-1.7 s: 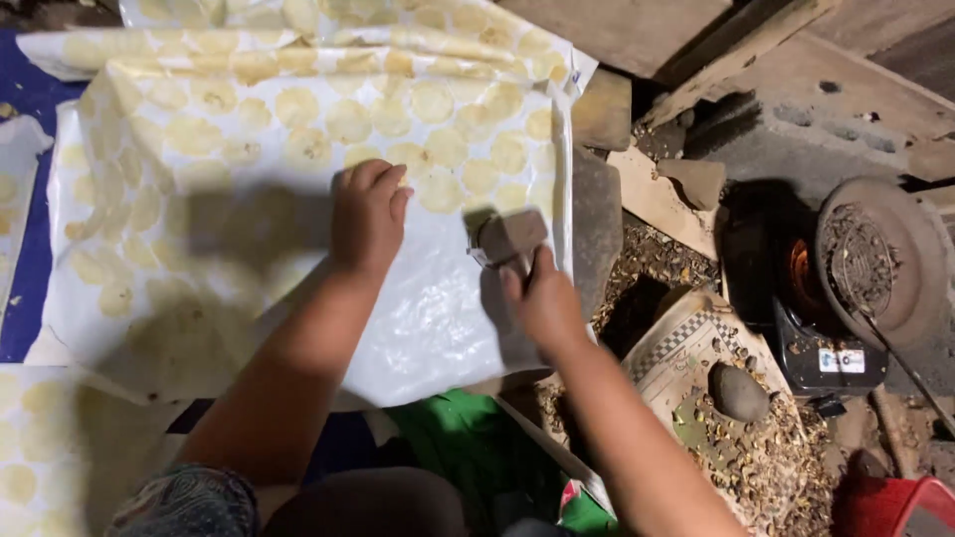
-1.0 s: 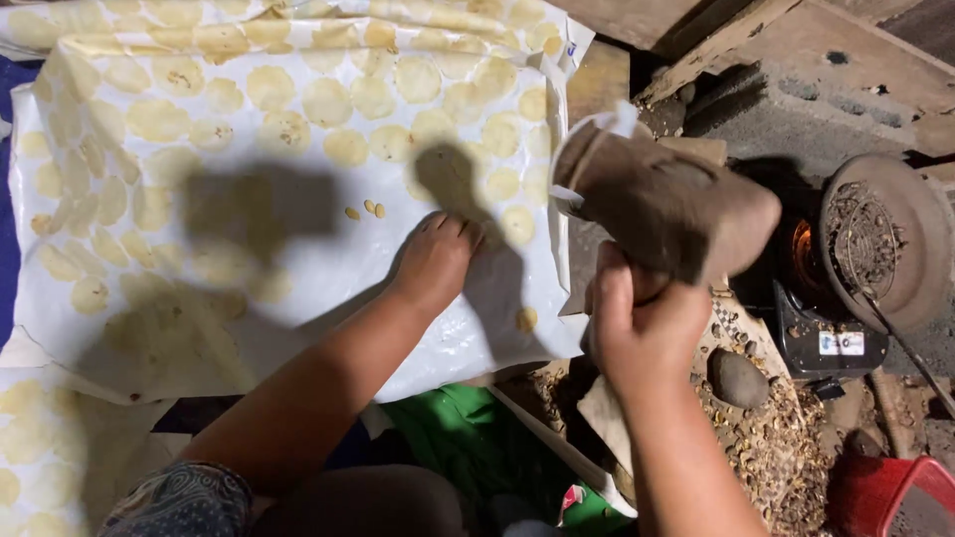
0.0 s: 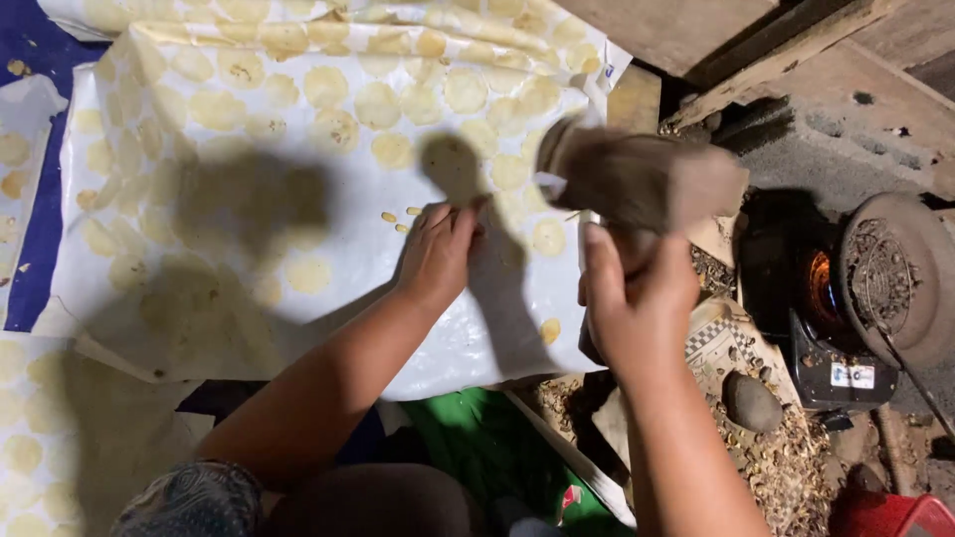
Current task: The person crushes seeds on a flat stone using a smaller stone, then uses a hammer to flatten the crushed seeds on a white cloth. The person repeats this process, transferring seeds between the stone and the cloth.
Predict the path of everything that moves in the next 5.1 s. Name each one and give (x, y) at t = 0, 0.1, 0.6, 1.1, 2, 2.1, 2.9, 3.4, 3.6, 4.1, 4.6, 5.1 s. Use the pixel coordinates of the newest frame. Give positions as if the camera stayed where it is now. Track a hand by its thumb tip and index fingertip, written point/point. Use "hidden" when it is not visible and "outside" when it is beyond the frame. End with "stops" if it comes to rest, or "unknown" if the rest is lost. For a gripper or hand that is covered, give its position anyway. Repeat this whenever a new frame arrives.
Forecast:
hammer with brown handle: (636, 194) (631, 223) (568, 211) (508, 227) (473, 227) (471, 229) (492, 208) (495, 233) (470, 235) (467, 220) (552, 228) (585, 254)
left hand: (477, 234)/(481, 204) (476, 240)/(472, 211) (450, 247)/(454, 230) (412, 246)/(409, 226) (411, 252)/(409, 234) (399, 272)/(403, 261) (458, 288)/(447, 248) (421, 227)/(424, 214) (393, 217)/(394, 210) (392, 224)/(398, 213) (417, 247)/(408, 205) (411, 290)/(423, 235)
right hand: (578, 241)/(597, 262) (576, 262)/(572, 288) (555, 254)/(575, 268) (509, 268)/(538, 259) (468, 266)/(503, 245) (470, 263)/(500, 253) (497, 245)/(522, 242) (507, 253)/(537, 244) (479, 275)/(507, 258) (475, 265)/(506, 250) (537, 264)/(564, 258) (680, 423)/(686, 421)

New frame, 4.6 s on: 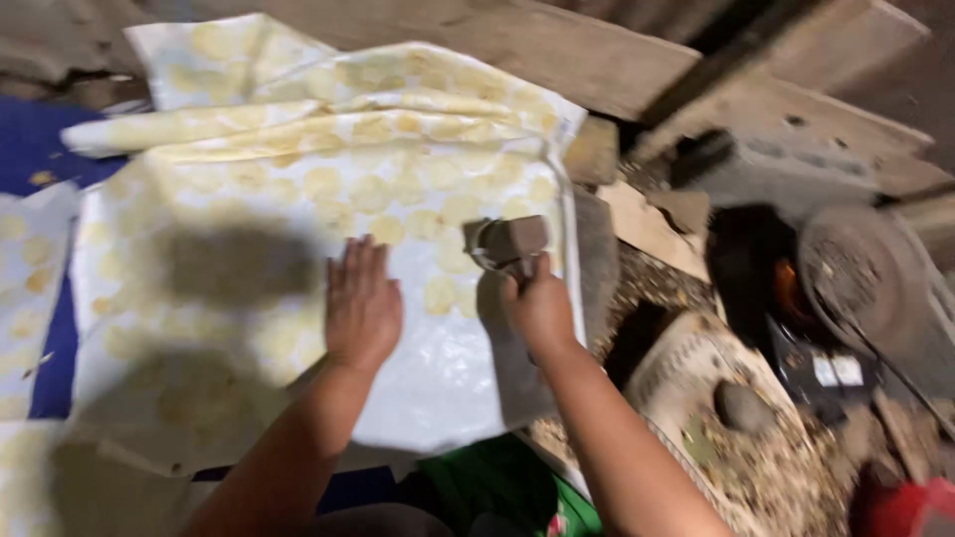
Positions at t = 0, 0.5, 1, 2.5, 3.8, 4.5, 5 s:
hammer with brown handle: (515, 248) (548, 266) (548, 266) (681, 333) (542, 237) stops
wire skimmer with metal handle: (871, 343) (871, 343) (871, 343) (871, 343) (871, 343) (871, 343) (839, 349)
left hand: (399, 284)/(385, 247) (398, 323)/(401, 271) (458, 464)/(478, 467) (522, 308)/(520, 305) (359, 486)/(401, 460) (430, 485)/(460, 430) (419, 413)/(427, 370)
right hand: (510, 282)/(534, 273) (670, 410)/(675, 408) (682, 423)/(693, 428) (632, 354)/(621, 374) (631, 344)/(642, 325) (741, 473)/(741, 473) (924, 401)/(884, 430)

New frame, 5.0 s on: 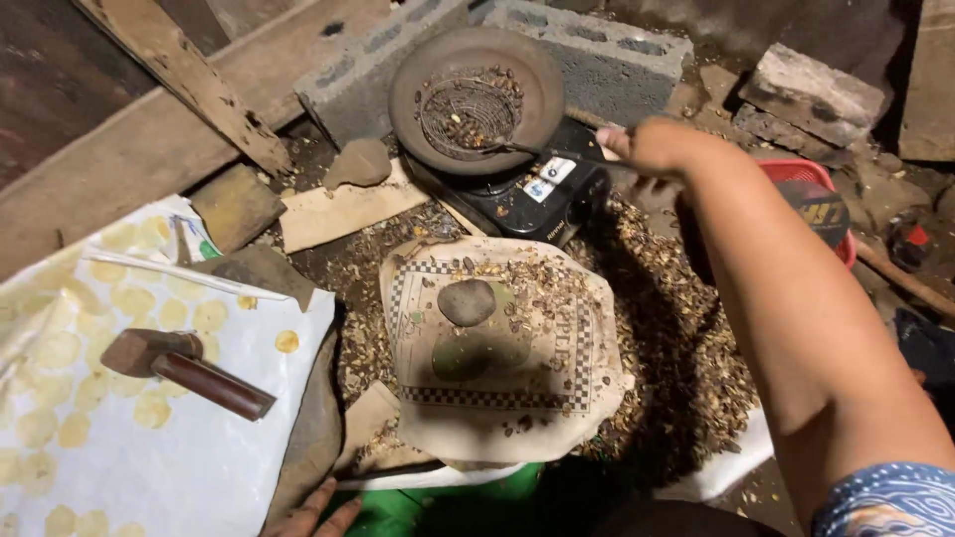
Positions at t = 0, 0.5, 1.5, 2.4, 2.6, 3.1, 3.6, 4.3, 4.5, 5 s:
wire skimmer with metal handle: (537, 151) (559, 152) (557, 264) (789, 237) (821, 245) (792, 317) stops
perforated metal spatula with wooden handle: (813, 221) (813, 221) (813, 221) (813, 221) (813, 221) (759, 260) (559, 82) (542, 87) (528, 128) (516, 89)
left hand: (349, 524)/(330, 485) (337, 531)/(350, 498) (499, 365)/(415, 312) (504, 362)/(428, 318) (506, 357)/(435, 317) (493, 350)/(439, 322) (482, 357)/(437, 329) stops
right hand: (597, 134)/(619, 176) (617, 185)/(608, 177) (677, 326)/(659, 300) (767, 333)/(783, 305) (806, 310)/(818, 301) (724, 322)/(734, 311) (654, 171)/(635, 129) (606, 154)/(603, 140) (583, 174)/(578, 174) (581, 182)/(578, 154)

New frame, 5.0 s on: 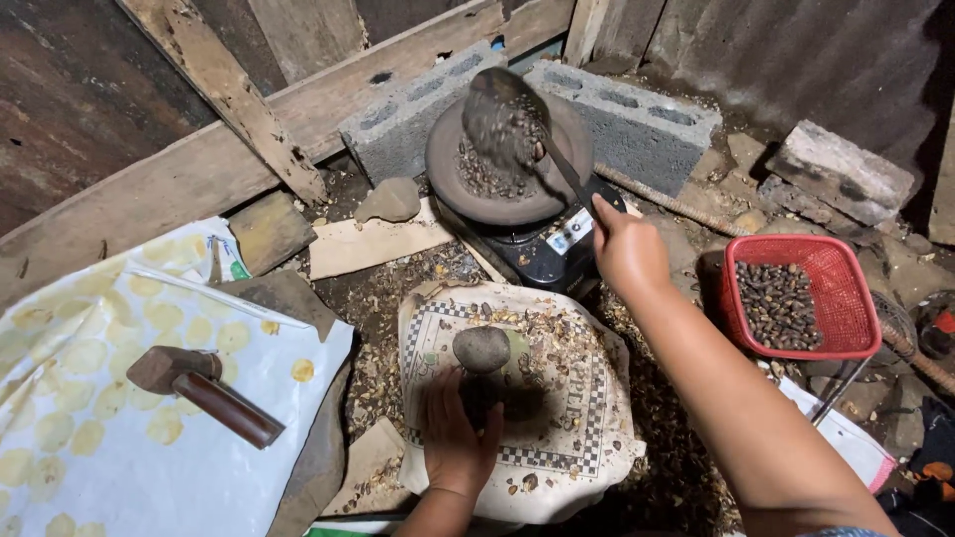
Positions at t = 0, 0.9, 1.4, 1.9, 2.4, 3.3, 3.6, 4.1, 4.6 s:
small round grey stone: (480, 348) (480, 348) (527, 335) (561, 378) (545, 372) (527, 375) (519, 389) (506, 360) (473, 369)
perforated metal spatula with wooden handle: (537, 140) (403, 273) stops
left hand: (498, 409)/(458, 373) (481, 408)/(459, 380) (522, 420)/(488, 380) (516, 388)/(511, 382) (504, 389)/(499, 382) (488, 389)/(484, 386) (486, 394)/(481, 382) (481, 378)/(454, 346) (425, 401)/(416, 379)
right hand: (603, 227)/(600, 199) (584, 208)/(577, 190) (522, 340)/(518, 313) (561, 396)/(560, 354) (542, 388)/(545, 347) (525, 391)/(527, 355) (522, 413)/(521, 370) (501, 375)/(508, 339) (477, 385)/(471, 345)

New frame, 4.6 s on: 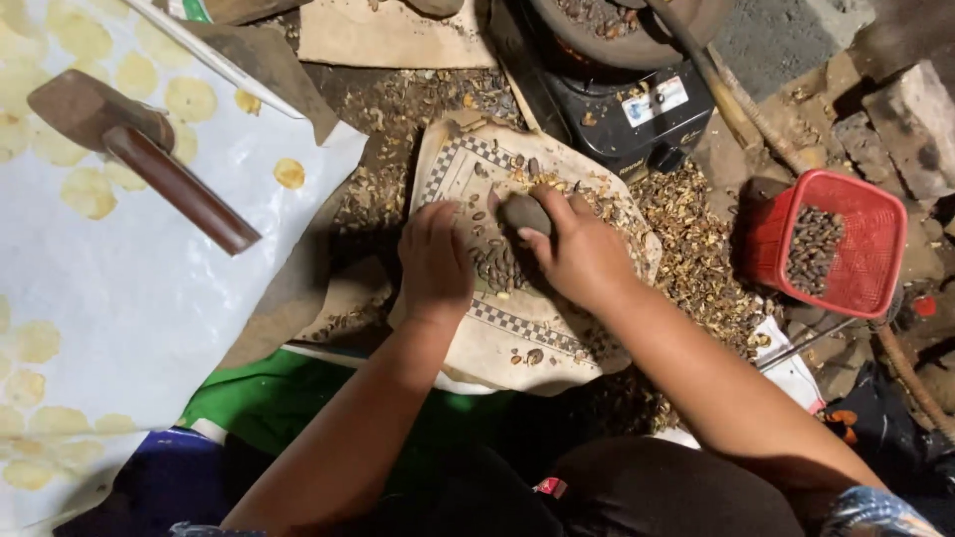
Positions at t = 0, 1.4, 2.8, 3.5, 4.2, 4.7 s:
small round grey stone: (525, 216) (495, 192) (535, 219) (524, 186) (491, 203) (501, 214)
left hand: (460, 230)/(459, 203) (481, 257)/(468, 244) (469, 254)/(475, 253) (480, 255)/(481, 251) (459, 223)/(456, 218) (469, 234)/(457, 239)
right hand: (528, 234)/(536, 191) (499, 212)/(508, 176) (537, 241)/(541, 205) (527, 208)/(535, 172) (501, 224)/(494, 184) (508, 241)/(502, 208)

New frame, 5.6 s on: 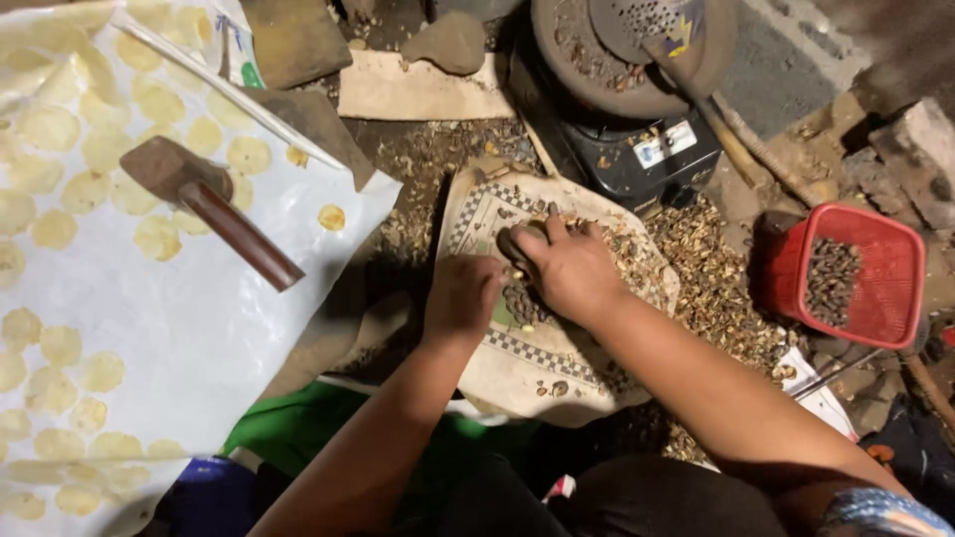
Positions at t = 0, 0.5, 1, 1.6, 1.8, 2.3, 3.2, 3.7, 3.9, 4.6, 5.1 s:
small round grey stone: (518, 245) (576, 246) (561, 218) (576, 227) (574, 220) (612, 207) stops
left hand: (506, 275)/(509, 272) (530, 255)/(528, 251) (507, 270)/(506, 265) (496, 272)/(503, 260) (499, 273)/(505, 258) (497, 275)/(508, 255) (516, 258)/(517, 244) (502, 270)/(507, 274) (517, 313)/(522, 305) (536, 292)/(552, 290) (494, 277)/(503, 286)
right hand: (525, 272)/(519, 236) (575, 268)/(583, 233) (562, 239)/(568, 203) (571, 244)/(582, 213) (569, 238)/(582, 207) (549, 270)/(555, 269) (563, 281)/(560, 268) (601, 303)/(596, 306) (571, 319)/(577, 303) (585, 300)/(576, 292) (558, 289)/(551, 278)

